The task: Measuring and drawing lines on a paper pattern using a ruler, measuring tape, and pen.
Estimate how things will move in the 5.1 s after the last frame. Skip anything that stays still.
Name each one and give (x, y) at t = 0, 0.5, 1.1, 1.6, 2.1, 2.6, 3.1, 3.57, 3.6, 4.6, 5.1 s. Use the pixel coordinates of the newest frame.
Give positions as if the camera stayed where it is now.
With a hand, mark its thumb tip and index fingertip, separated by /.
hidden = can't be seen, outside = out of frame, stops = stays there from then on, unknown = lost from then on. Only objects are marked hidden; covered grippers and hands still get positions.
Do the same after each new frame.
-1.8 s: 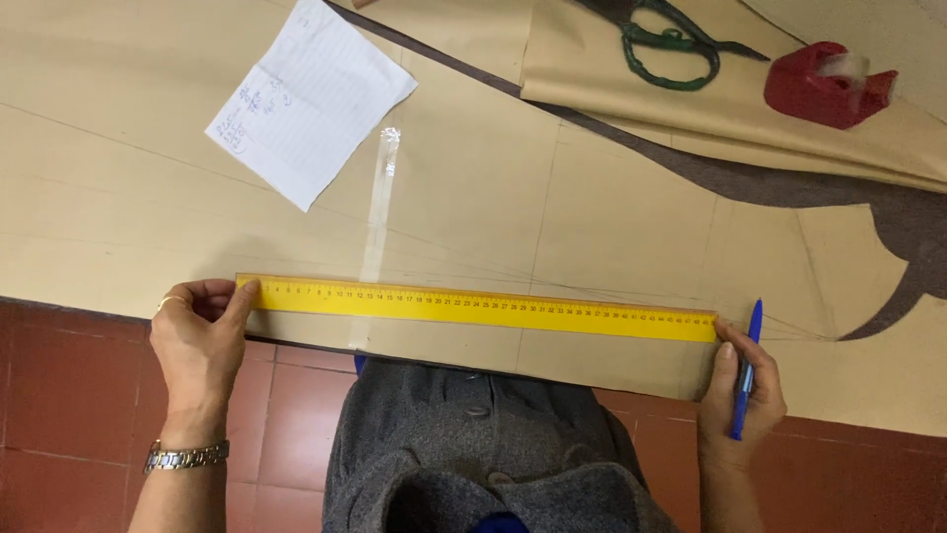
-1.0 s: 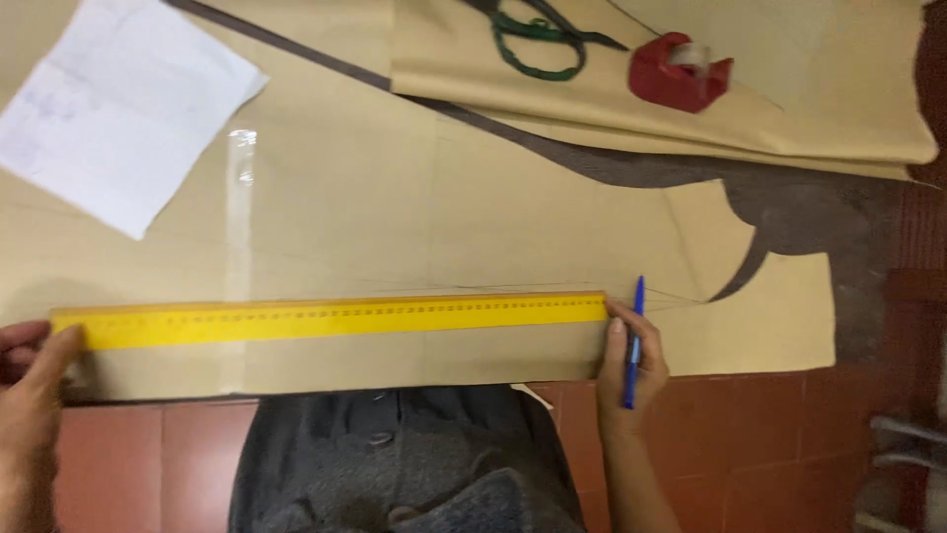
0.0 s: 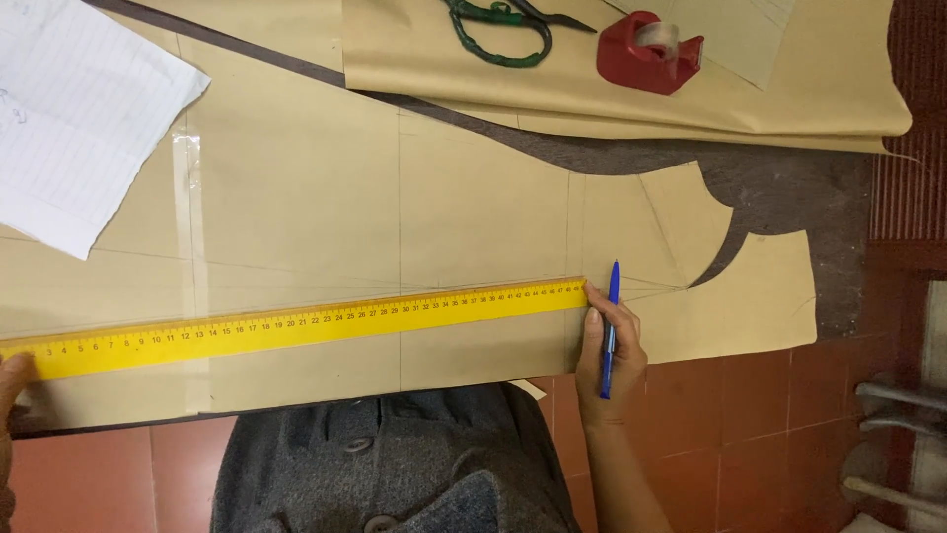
left hand: (21, 358)/(16, 359) (18, 361)/outside (14, 364)/(0, 372) (17, 361)/(1, 369) (16, 363)/outside (19, 362)/(0, 371) (20, 361)/outside (25, 365)/(17, 365) (25, 364)/(23, 364) (181, 359)/(44, 353) (184, 353)/(28, 347)

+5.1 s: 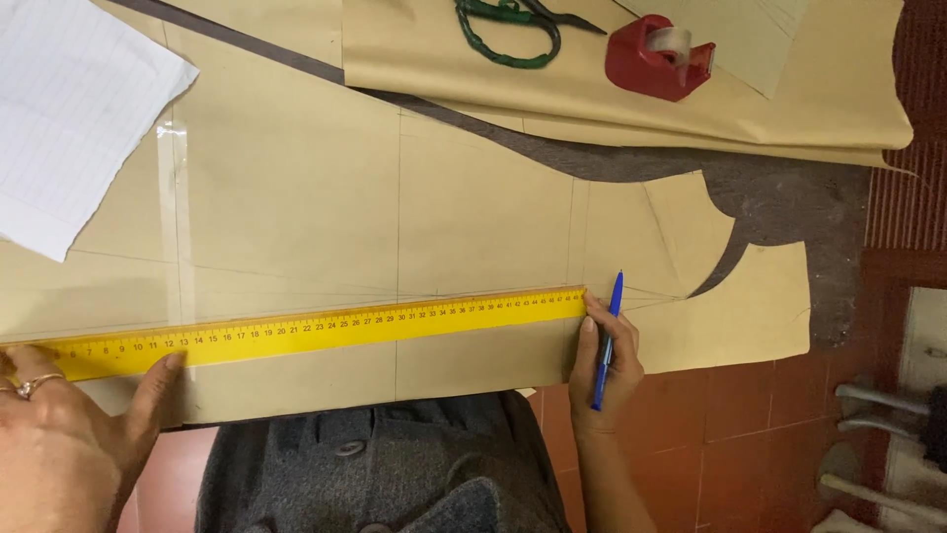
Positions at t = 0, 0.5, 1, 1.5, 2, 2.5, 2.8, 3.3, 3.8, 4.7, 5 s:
yellow ruler: (318, 330) (322, 328) (296, 334) (336, 330) (266, 336) (308, 330) (304, 326) (316, 326) (317, 326) (320, 327) (297, 328)
blue pen: (608, 341) (613, 343) (201, 297) outside (165, 303) (477, 278) (555, 276) (634, 276) (647, 278) (643, 281) (536, 280)
left hand: (174, 354)/(7, 347) (221, 357)/(22, 341) (245, 356)/(53, 343) (227, 367)/(60, 341) (244, 354)/(61, 340) (239, 361)/(45, 348) (238, 359)/(50, 347) (230, 352)/(11, 340) stops
right hand: (589, 323)/(591, 306) (601, 321)/(602, 313) (151, 307)/(138, 302) outside (122, 331)/(114, 321) (437, 293)/(436, 286) (516, 280)/(516, 278) (593, 274)/(592, 284) (610, 273)/(610, 280) (603, 277)/(603, 283) (493, 286)/(492, 290)

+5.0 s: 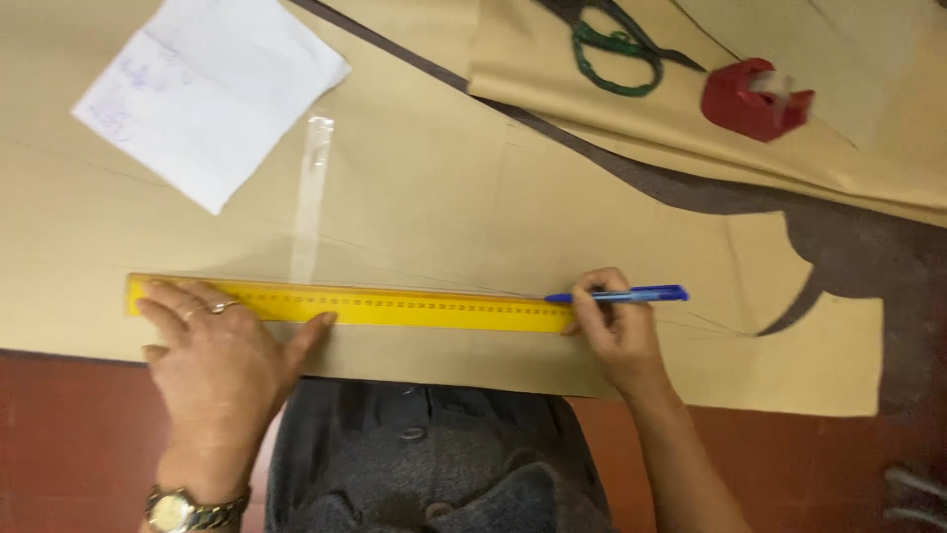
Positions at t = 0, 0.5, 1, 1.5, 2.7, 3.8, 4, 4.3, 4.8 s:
yellow ruler: (388, 308) (464, 311) (424, 312) (334, 326) outside outside (76, 307) (200, 313) (232, 310)
blue pen: (618, 296) (308, 259) (157, 255) (649, 344) (257, 376) (286, 371) (374, 373) (466, 362) (514, 359)
left hand: (330, 320)/(170, 280) (338, 329)/(200, 286) (325, 336)/(208, 287) (210, 341)/(108, 273) outside outside outside outside outside
right hand: (576, 296)/(573, 299) (266, 275)/(265, 268) (116, 270)/(107, 266) (618, 336)/(633, 315) (239, 358)/(247, 326) (278, 347)/(283, 325) (368, 343)/(374, 327) (452, 333)/(470, 324) (499, 331)/(516, 321)

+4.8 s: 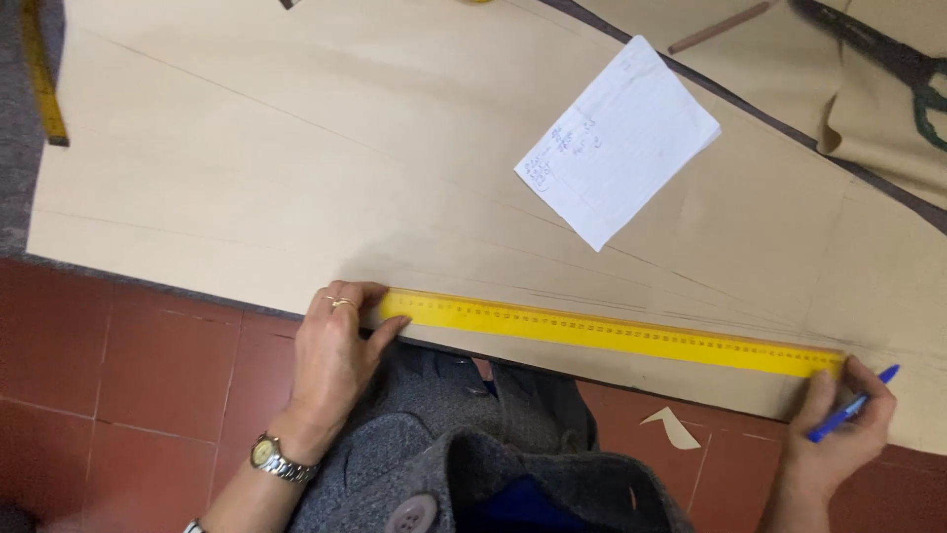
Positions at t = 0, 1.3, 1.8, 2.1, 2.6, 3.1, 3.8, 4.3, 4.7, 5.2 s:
yellow ruler: (604, 335) (619, 334) (589, 331) (588, 328) (592, 328) (597, 330) (585, 329) (586, 329) (608, 328) (616, 326)
blue pen: (854, 404) (889, 417) (896, 416) (897, 411) (891, 409) (889, 409) (892, 410) (891, 410) (899, 407) (888, 385)
left hand: (404, 322)/(382, 296) (412, 322)/(415, 296) (410, 319)/(413, 294) (412, 318)/(414, 295) (420, 324)/(418, 294) (419, 328)/(416, 295) (410, 316)/(412, 296) (412, 322)/(414, 296) (405, 290)/(411, 263) (345, 244)/(321, 200)
right hand: (832, 375)/(852, 367) (870, 382)/(882, 378) (880, 383)/(889, 378) (884, 381)/(888, 373) (878, 378)/(884, 373) (876, 378)/(884, 375) (878, 380)/(883, 371) (879, 380)/(885, 371) (903, 380)/(890, 373) (877, 354)/(892, 346)

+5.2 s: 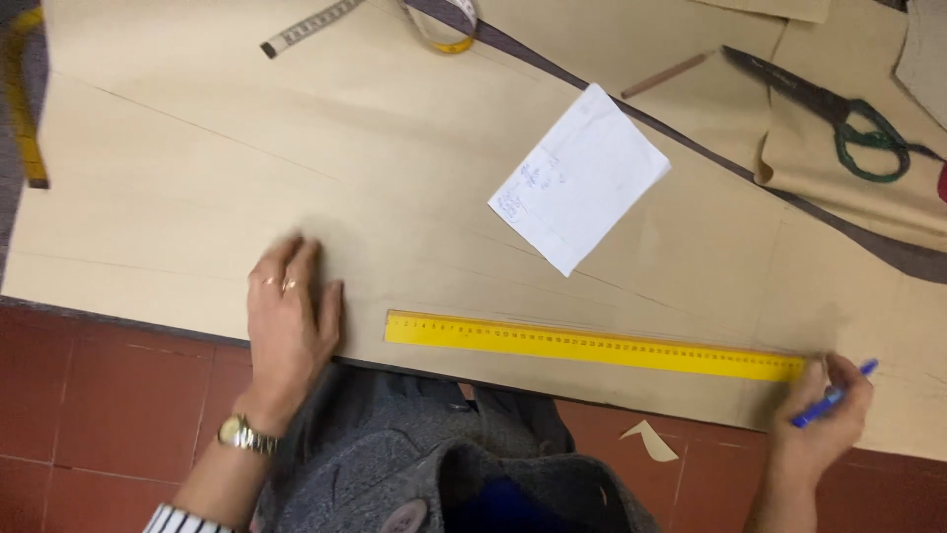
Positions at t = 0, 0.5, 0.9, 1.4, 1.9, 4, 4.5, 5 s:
yellow ruler: (592, 348) (592, 346) (564, 230) (557, 182) stops
blue pen: (833, 395) (829, 399) (810, 300) (825, 278) (930, 104) outside (946, 338) outside
white and yellow measuring tape: (451, 27) (451, 27) (451, 27) outside (734, 8) (577, 286) (616, 291) (641, 315)
left hand: (334, 280)/(311, 239) (399, 324)/(388, 313) (341, 172)/(331, 168) (398, 14)/outside (646, 81)/(632, 101) unknown
right hand: (822, 367)/(834, 360) (822, 364)/(829, 369) (789, 267)/(797, 274) (855, 221)/(798, 210) (826, 102)/(821, 21) outside (913, 364)/(924, 348) (946, 360)/(937, 353)

